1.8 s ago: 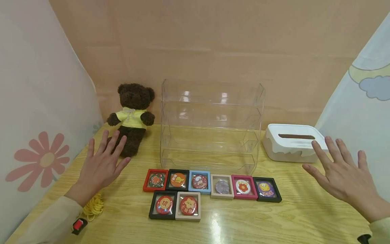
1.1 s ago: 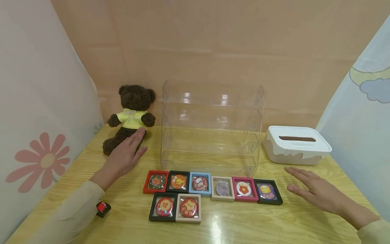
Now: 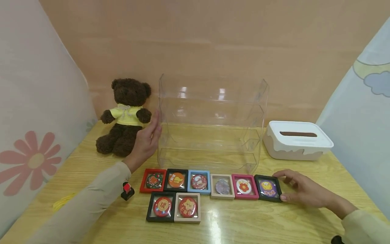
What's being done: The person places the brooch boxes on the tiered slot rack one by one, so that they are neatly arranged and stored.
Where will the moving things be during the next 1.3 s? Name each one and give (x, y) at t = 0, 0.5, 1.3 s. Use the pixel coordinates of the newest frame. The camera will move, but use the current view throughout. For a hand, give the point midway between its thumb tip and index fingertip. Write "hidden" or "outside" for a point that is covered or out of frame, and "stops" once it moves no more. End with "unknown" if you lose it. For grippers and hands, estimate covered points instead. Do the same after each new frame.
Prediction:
black box with purple and yellow brooch: (268, 188) (271, 181) (267, 126)
right hand: (282, 189) (289, 181) (290, 131)

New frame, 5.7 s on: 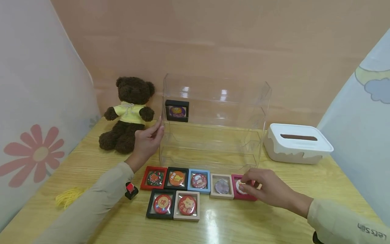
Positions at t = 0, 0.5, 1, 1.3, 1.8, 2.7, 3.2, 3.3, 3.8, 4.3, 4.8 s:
pink box with red flower brooch: (243, 188) (243, 188) (244, 186) (247, 187) (249, 187) (253, 184) (256, 175) (257, 171) (255, 144) (246, 125) (234, 114)
right hand: (245, 190) (263, 189) (258, 184) (259, 186) (261, 189) (269, 181) (274, 174) (275, 171) (276, 148) (267, 128) (253, 114)

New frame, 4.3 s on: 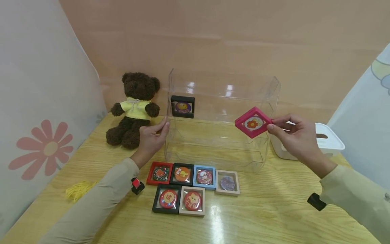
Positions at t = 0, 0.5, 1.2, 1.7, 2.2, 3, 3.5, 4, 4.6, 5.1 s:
pink box with red flower brooch: (254, 123) (241, 111) (229, 99) (218, 103) (208, 108) stops
right hand: (275, 126) (261, 111) (246, 97) (232, 99) (221, 104) (217, 104) (221, 106) (228, 131) (245, 165) (242, 185)

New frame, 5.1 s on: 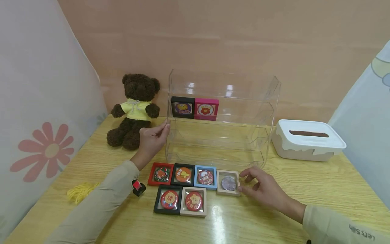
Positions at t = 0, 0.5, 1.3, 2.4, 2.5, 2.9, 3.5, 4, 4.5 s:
beige box with purple brooch: (229, 183) (228, 183) (229, 183) (235, 184) (235, 184) (238, 176) (242, 159) (243, 145) (243, 128)
right hand: (243, 185) (242, 185) (241, 187) (249, 182) (250, 181) (255, 175) (262, 159) (263, 146) (264, 130)

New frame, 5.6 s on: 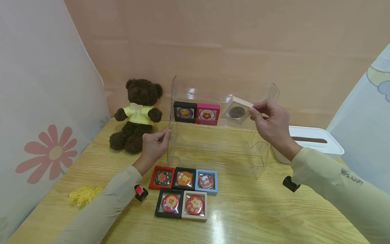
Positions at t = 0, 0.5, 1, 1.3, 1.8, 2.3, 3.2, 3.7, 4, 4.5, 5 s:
beige box with purple brooch: (238, 111) (235, 110) (232, 114) stops
right hand: (257, 109) (252, 105) (247, 108) (245, 110) (244, 110) (248, 113) (230, 176) (221, 183) stops

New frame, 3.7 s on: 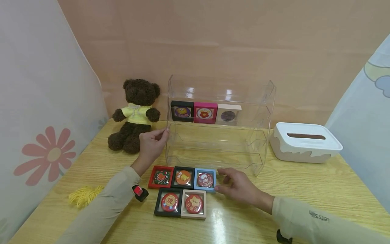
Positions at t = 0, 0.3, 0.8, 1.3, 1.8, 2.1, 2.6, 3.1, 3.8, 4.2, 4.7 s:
light blue box with red brooch: (205, 180) (205, 179) (205, 180) (206, 180) (206, 180) (206, 180) (207, 182) (210, 180) (216, 171) (225, 163) (236, 146)
right hand: (219, 182) (217, 181) (217, 182) (217, 182) (217, 183) (217, 183) (217, 185) (221, 181) (231, 170) (239, 159) (252, 143)

